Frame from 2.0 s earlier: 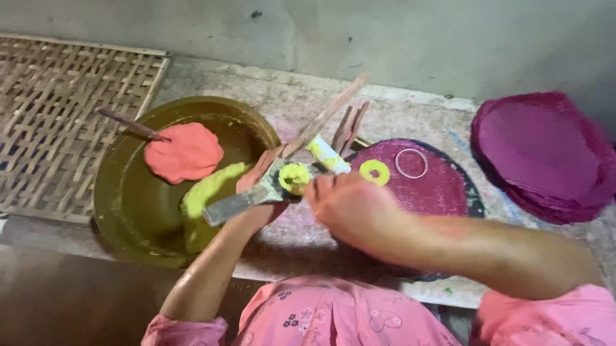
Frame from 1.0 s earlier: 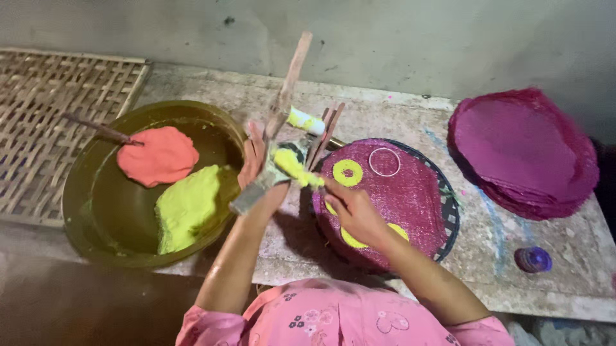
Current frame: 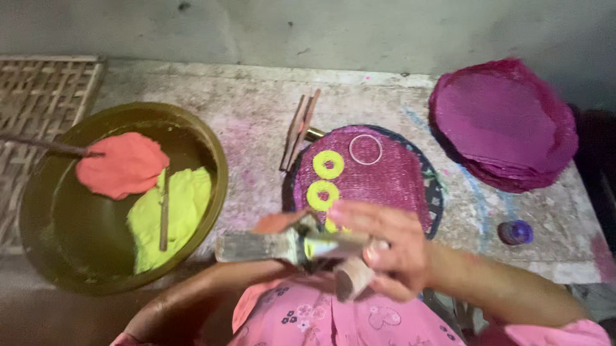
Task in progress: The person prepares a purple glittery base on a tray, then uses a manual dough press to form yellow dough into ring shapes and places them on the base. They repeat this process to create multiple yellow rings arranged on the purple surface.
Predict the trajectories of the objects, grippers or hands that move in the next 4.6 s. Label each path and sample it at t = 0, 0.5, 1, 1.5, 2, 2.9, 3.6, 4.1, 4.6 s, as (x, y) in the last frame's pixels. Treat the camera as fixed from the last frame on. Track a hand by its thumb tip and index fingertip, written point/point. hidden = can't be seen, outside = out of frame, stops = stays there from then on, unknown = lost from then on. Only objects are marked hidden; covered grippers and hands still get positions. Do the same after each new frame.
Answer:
wooden dough press with brass barrel: (313, 248) (347, 259) (285, 188) (187, 165) (173, 180) (473, 177) (484, 179) (478, 169) (482, 176)
left hand: (319, 261)/(319, 226) (348, 266)/(343, 242) (282, 222)/(287, 172) (112, 119)/(117, 121) (46, 119)/(29, 127) (312, 260)/(311, 235) (293, 235)/(292, 230) (153, 188)/(162, 185) (246, 181)/(240, 167)
right hand: (371, 274)/(361, 251) (389, 291)/(396, 266) (365, 241)/(321, 216) (225, 200)/(222, 185) (186, 197)/(214, 208) (470, 237)/(445, 198) (487, 233)/(454, 201) (481, 222)/(451, 195) (471, 228)/(453, 195)

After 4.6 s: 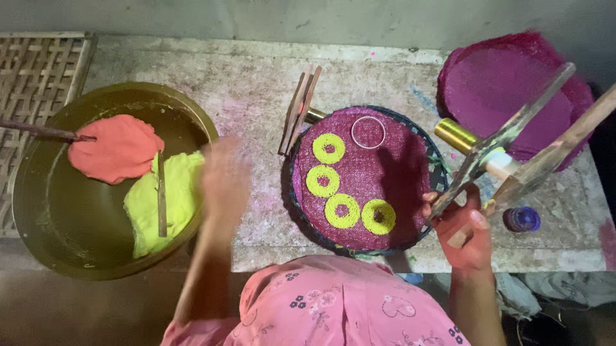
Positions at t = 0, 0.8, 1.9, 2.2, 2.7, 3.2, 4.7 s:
wooden dough press with brass barrel: (491, 161) (467, 164) (449, 169) (352, 208) (338, 177) (350, 174) (442, 178)
round dark tray with purple mesh liner: (366, 180) (357, 180) (358, 167) stops
thin white guide ring: (368, 132) (368, 132) (326, 193) (323, 186) (323, 186) (323, 186) (323, 157)
left hand: (245, 165)/(239, 150) (286, 175)/(278, 168) (321, 217)/(324, 199) (262, 141)/(319, 121) (262, 133)/(276, 138) (285, 131)/(296, 138) (323, 183)/(320, 131)
right hand: (475, 214)/(459, 180) (455, 211)/(441, 184) (441, 220)/(430, 197) (390, 221)/(364, 247) (374, 187)/(384, 218) (377, 184)/(383, 197) (481, 211)/(421, 218)

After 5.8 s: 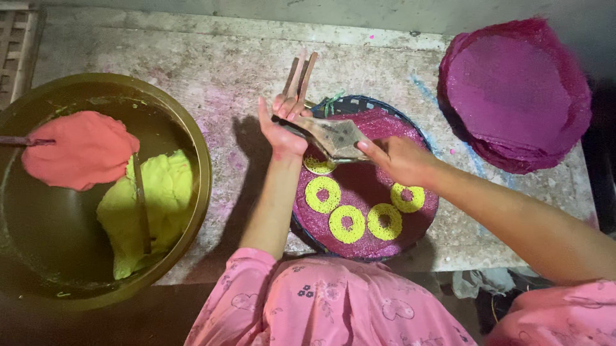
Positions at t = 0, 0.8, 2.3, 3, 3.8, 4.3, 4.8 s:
wooden dough press with brass barrel: (337, 137) (344, 127) (328, 248) (140, 244) (83, 200) (83, 206) (82, 196)
flat wooden spatula for yellow dough: (141, 204) (141, 204) (141, 204) (141, 204) hidden hidden (210, 228)
left hand: (259, 98)/(275, 110) (273, 89)/(289, 98) (328, 286)/(355, 249) (164, 263)/(188, 236) (117, 221)/(90, 204) (121, 222)/(82, 208) (117, 209)/(82, 196)
right hand: (360, 145)/(377, 163) (370, 135)/(386, 149) (382, 279)/(388, 233) (317, 317)/(337, 282) (193, 206)/(202, 198) (181, 210)/(188, 205) (233, 222)/(224, 221)

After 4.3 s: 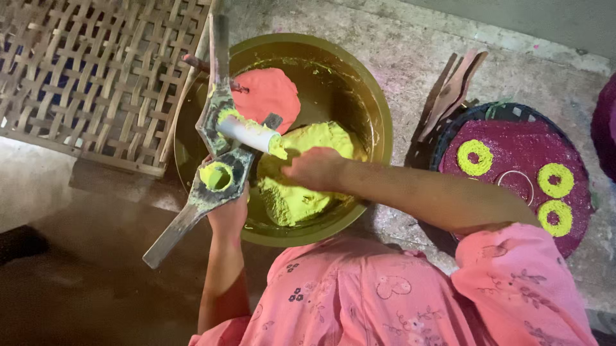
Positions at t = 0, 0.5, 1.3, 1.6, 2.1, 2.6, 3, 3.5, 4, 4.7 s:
wooden dough press with brass barrel: (221, 154) (226, 145) (290, 155) (279, 145) (252, 131) (260, 129) (249, 107) (235, 92) (369, 174) (435, 242)
flat wooden spatula for yellow dough: hidden (338, 201) (330, 169) (328, 146) (310, 150) (310, 146) (280, 142) (285, 150) (213, 140) (213, 140)
left hand: (246, 176)/(221, 155) (249, 163)/(226, 145) (307, 168)/(303, 142) (301, 154)/(288, 121) (272, 136)/(254, 112) (282, 129)/(278, 103) (264, 115)/(233, 85) (244, 98)/(221, 65) (340, 210)/(356, 168) (421, 259)/(440, 236)
right hand: (295, 178)/(296, 174) (353, 201)/(339, 198) (366, 184)/(356, 171) (384, 152)/(367, 142) (389, 172)/(367, 147) (367, 165)/(358, 148) (315, 167)/(298, 133) (324, 169)/(308, 141) (438, 135)/(428, 49) (471, 273)/(486, 225)

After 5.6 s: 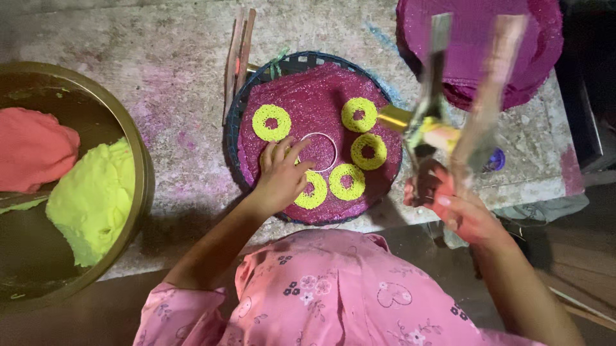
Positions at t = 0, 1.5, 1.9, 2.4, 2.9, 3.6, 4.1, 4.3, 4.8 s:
wooden dough press with brass barrel: (443, 135) (345, 132) (320, 131) (383, 110) (436, 133) (472, 148) (440, 124) (424, 120) (448, 143)
round dark tray with purple mesh liner: (313, 137) (313, 137) (313, 137) (313, 137) (313, 137) (310, 142) (322, 152) stops
thin white guide ring: (317, 152) (317, 155) (317, 155) (317, 155) (318, 152) (295, 152) stops
left hand: (305, 177)/(313, 164) (274, 86)/(284, 84) (241, 79)/(260, 83) (306, 79)/(331, 74) (328, 174)/(308, 121) (254, 79)/(261, 66) (249, 184)/(230, 164) (273, 166)/(253, 133) (272, 114)/(248, 84)
right hand: (443, 199)/(419, 168) (377, 146)/(390, 180) (350, 148)/(357, 177) (419, 128)/(411, 150) (466, 175)/(413, 159) (490, 195)/(433, 175) (460, 169)/(412, 154) (453, 162)/(402, 150) (468, 188)/(425, 171)

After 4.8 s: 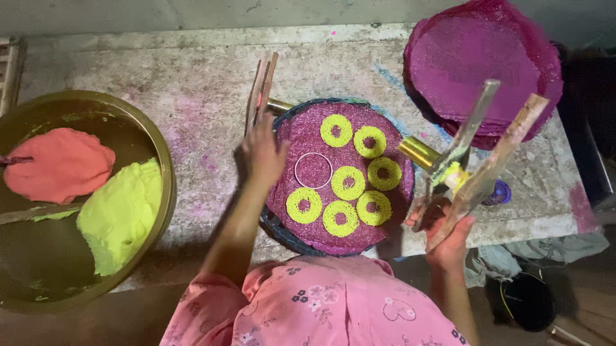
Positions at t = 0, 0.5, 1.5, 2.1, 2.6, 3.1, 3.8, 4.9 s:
wooden dough press with brass barrel: (454, 176) (458, 167) (378, 167) (322, 159) (333, 155) (325, 166) (441, 175) (253, 284)
round dark tray with purple mesh liner: (337, 176) (327, 164) stops
thin white guide ring: (313, 170) (313, 170) (313, 170) (313, 170) (313, 170) (313, 170) (308, 170) (272, 170)
left hand: (287, 143)/(266, 116) (252, 173)/(246, 155) (314, 169)/(285, 129) (236, 122)/(255, 128) (258, 120)/(274, 126) (250, 129)/(269, 133) (314, 197)/(305, 148) (256, 272)/(272, 262)
right hand: (476, 221)/(433, 202) (480, 214)/(434, 198) (410, 195)/(382, 203) (351, 162)/(367, 192) (359, 161)/(374, 173) (352, 170)/(362, 189) (468, 207)/(420, 211) (283, 276)/(284, 229)

